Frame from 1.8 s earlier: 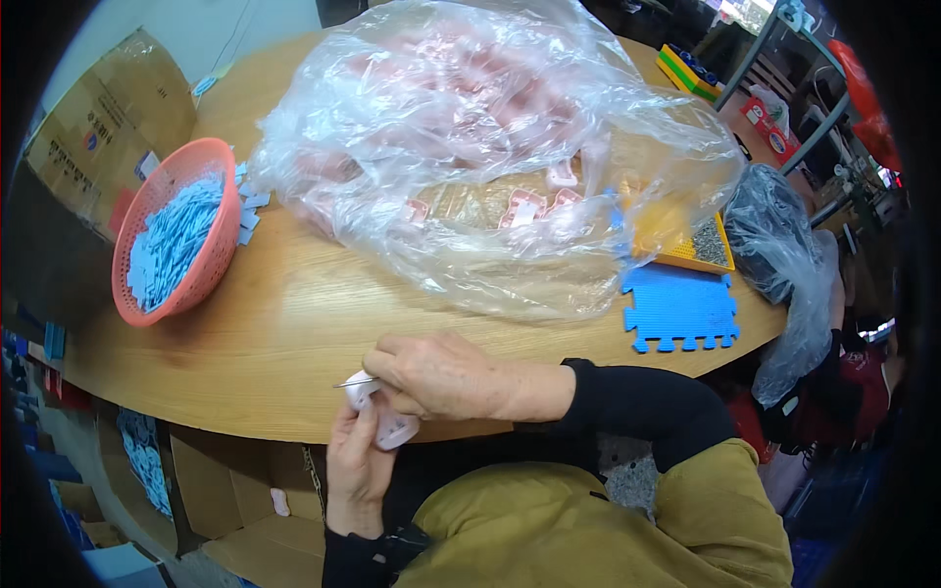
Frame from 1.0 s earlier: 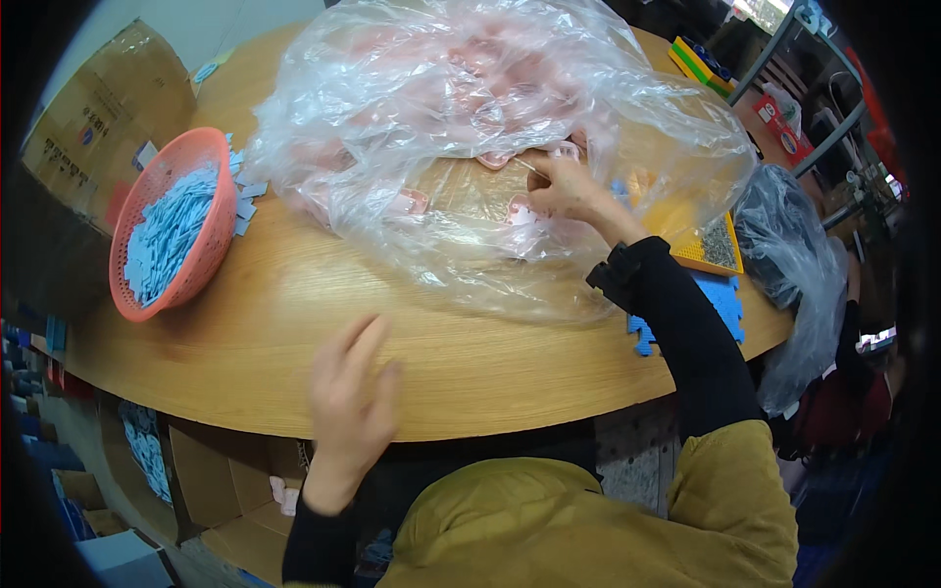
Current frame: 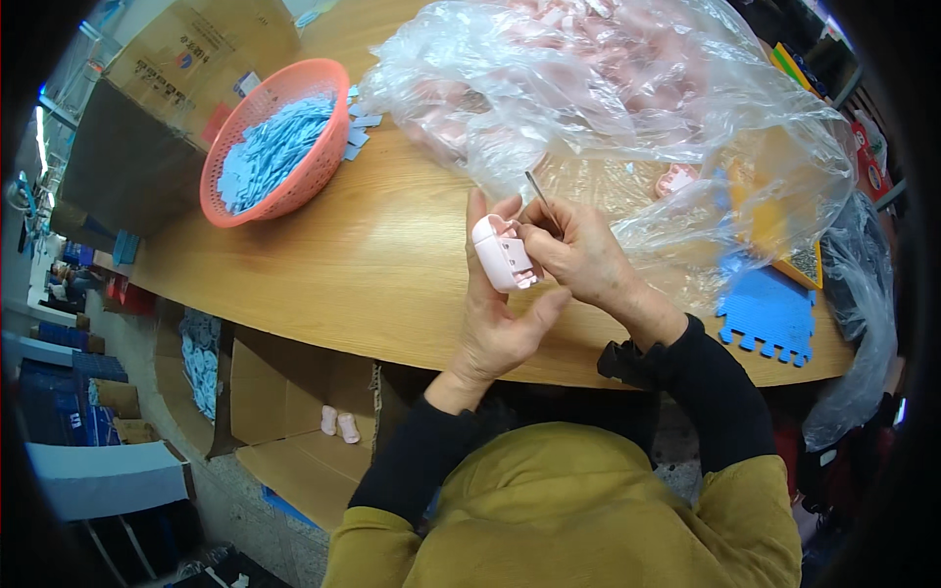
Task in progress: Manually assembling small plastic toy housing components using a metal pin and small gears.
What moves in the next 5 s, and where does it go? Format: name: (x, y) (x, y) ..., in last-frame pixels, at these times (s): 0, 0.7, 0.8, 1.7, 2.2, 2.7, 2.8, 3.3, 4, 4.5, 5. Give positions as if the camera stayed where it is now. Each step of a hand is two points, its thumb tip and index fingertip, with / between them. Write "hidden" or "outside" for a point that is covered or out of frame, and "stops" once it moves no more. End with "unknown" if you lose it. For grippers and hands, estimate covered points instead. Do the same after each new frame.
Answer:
pink plastic toy housing: (503, 253) (462, 297) (465, 296) (498, 298) (500, 298) (496, 291) (497, 291) (490, 286) (497, 282) (502, 261) (485, 278)
small metal screwdriver: (545, 204) (491, 258) (493, 271) (521, 249) (546, 225) (540, 244) (532, 245) (528, 277) (533, 267) (555, 221) (530, 233)
left hand: (553, 273)/(499, 202) (446, 281)/(503, 271) (449, 281)/(509, 277) (468, 279)/(532, 290) (470, 277)/(537, 285) (467, 272)/(528, 275) (470, 273)/(529, 278) (461, 270)/(521, 276) (477, 266)/(524, 272) (518, 282)/(474, 221) (478, 264)/(484, 247)
right hand: (522, 230)/(516, 237) (483, 265)/(469, 235) (486, 268)/(475, 236) (499, 262)/(489, 242) (502, 260)/(488, 242) (511, 257)/(507, 248) (511, 259)/(509, 247) (518, 276)/(500, 254) (523, 276)/(497, 253) (510, 252)/(505, 226) (529, 246)/(522, 203)

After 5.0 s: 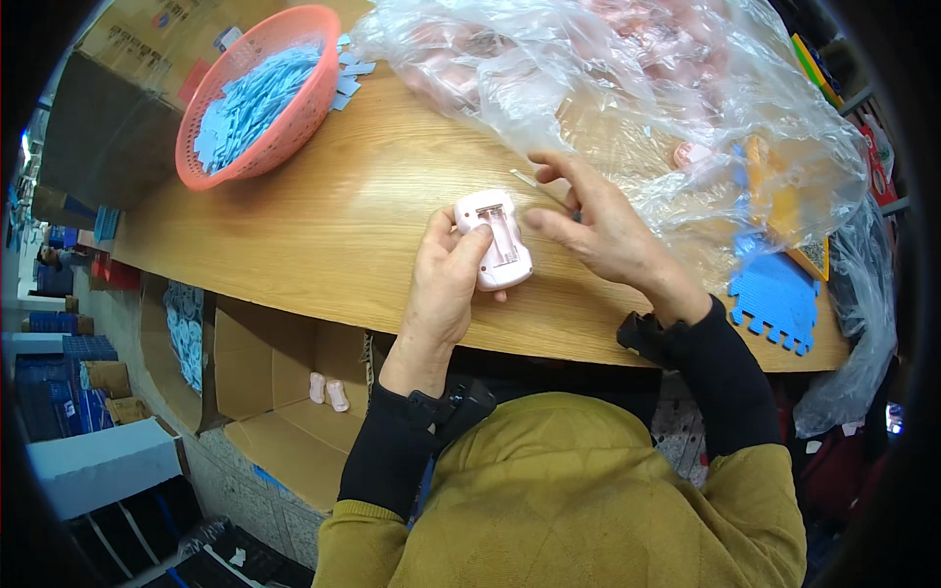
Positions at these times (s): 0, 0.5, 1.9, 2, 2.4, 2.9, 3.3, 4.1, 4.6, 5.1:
pink plastic toy housing: (494, 240) (489, 241) (452, 239) (453, 239) (459, 240) (451, 248) (443, 266) stops
small metal screwdriver: (544, 191) (500, 224) (475, 219) (475, 220) (478, 209) (513, 205) (522, 211) (508, 209) (514, 235) (513, 218)
small metal spring contact: (490, 212) (488, 212) (457, 214) (457, 214) (464, 203) (493, 198) (499, 207) (488, 233) (493, 261) (489, 250)
small metal spring contact: hidden hidden hidden hidden hidden (495, 197) (501, 206) (493, 228) (518, 197) (518, 197)
left hand: (485, 223)/(491, 204) (493, 231)/(473, 199) (456, 235)/(432, 202) (459, 234)/(434, 203) (463, 230)/(442, 197) (451, 231)/(443, 202) (488, 202)/(483, 198) (478, 237)/(478, 237) (483, 268)/(477, 261) (466, 262)/(452, 230)
right hand: (542, 205)/(536, 157) (531, 240)/(508, 218) (502, 237)/(482, 212) (502, 239)/(483, 215) (490, 233)/(490, 215) (524, 214)/(508, 206) (533, 219)/(514, 209) (498, 235)/(491, 230) (504, 259)/(498, 251) (497, 248)/(497, 254)

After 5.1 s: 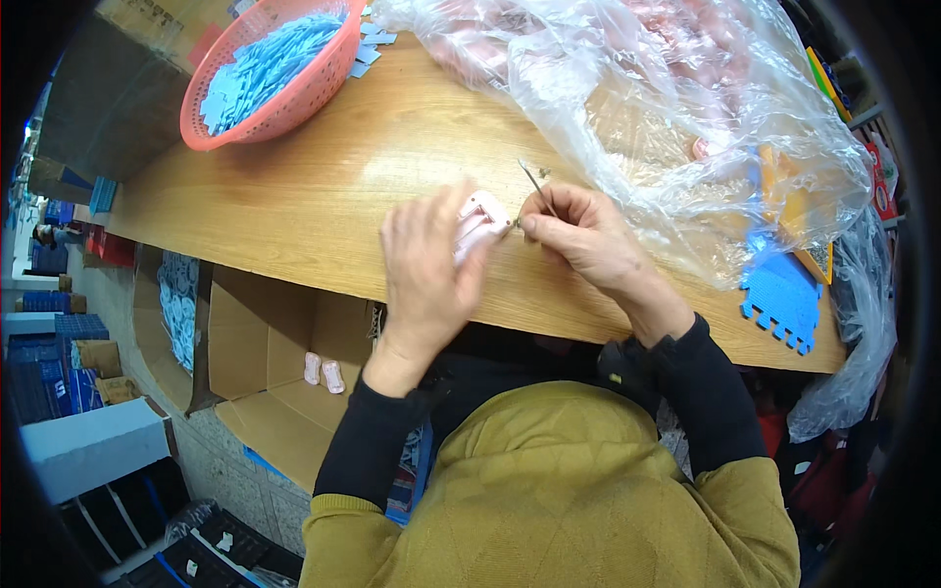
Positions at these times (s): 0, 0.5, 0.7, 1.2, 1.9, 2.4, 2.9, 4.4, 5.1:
pink plastic toy housing: (476, 225) (490, 240) (510, 254) (529, 259) (557, 279) (499, 247) (459, 215) (523, 213) (549, 258)
small metal screwdriver: (540, 193) (524, 178) (534, 183) (577, 207) (573, 301) (554, 188) (559, 134) (558, 211) (554, 205)
small metal spring contact: (513, 223) (502, 201) (510, 207) (539, 229) (548, 232) (491, 226) (473, 204) hidden hidden
small metal spring contact: (543, 173) (543, 173) (543, 173) (543, 173) (543, 173) (538, 168) (534, 162) (547, 242) (545, 226)
left hand: (489, 235)/(479, 199) (478, 222)/(470, 212) (483, 241)/(484, 195) (500, 239)/(509, 204) (516, 249)/(527, 220) (462, 246)/(478, 216) (449, 219)/(452, 189) (539, 259)/(544, 249) (537, 260)/(503, 194)
right hand: (523, 222)/(521, 229) (512, 203)/(513, 200) (524, 210)/(527, 203) (564, 227)/(560, 219) (593, 274)/(576, 241) (549, 207)/(536, 183) (538, 166)/(541, 169) (561, 238)/(553, 225) (559, 223)/(560, 212)

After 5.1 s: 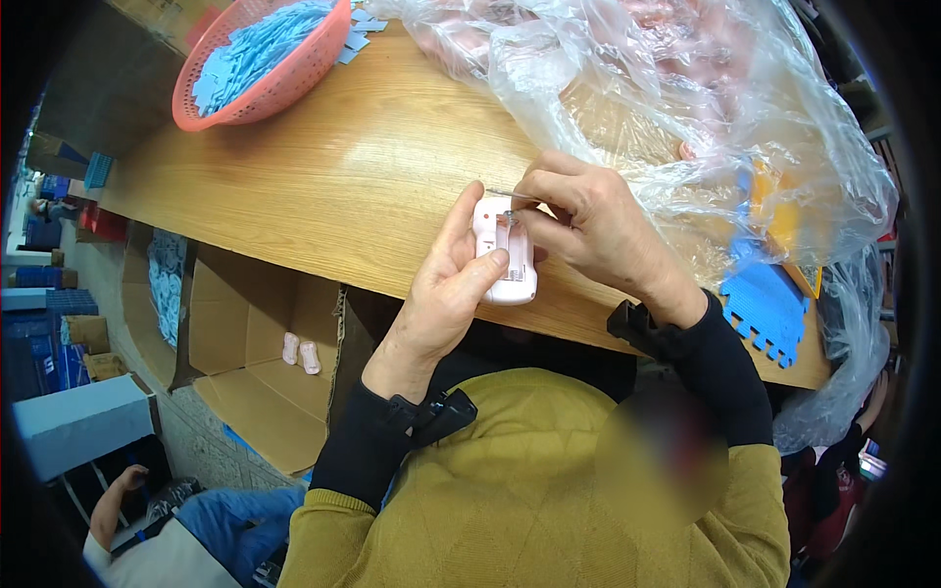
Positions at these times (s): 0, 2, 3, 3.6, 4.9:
pink plastic toy housing: (504, 250) (527, 266) (515, 257) (519, 265) (506, 257)
left hand: (502, 251)/(475, 184) (528, 261)/(539, 219) (515, 251)/(522, 202) (508, 247)/(528, 224) (508, 252)/(516, 228)

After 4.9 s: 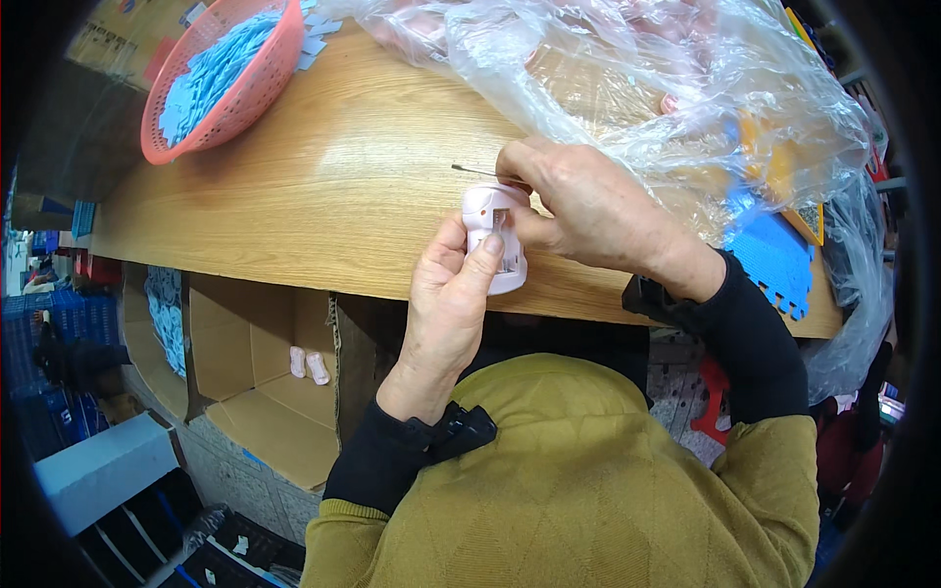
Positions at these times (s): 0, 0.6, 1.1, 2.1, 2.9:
pink plastic toy housing: (496, 238) (485, 242) (527, 222) (480, 248) (483, 266)
small metal screwdriver: (494, 175) (470, 182) (480, 188) (504, 201) (492, 241)
left hand: (496, 233)/(502, 207) (484, 244)/(492, 214) (487, 208)/(531, 170) (498, 230)/(472, 189) (500, 262)/(491, 210)
right hand: (504, 206)/(516, 181) (504, 218)/(506, 193) (556, 187)/(543, 164) (503, 221)/(503, 201) (504, 250)/(508, 221)

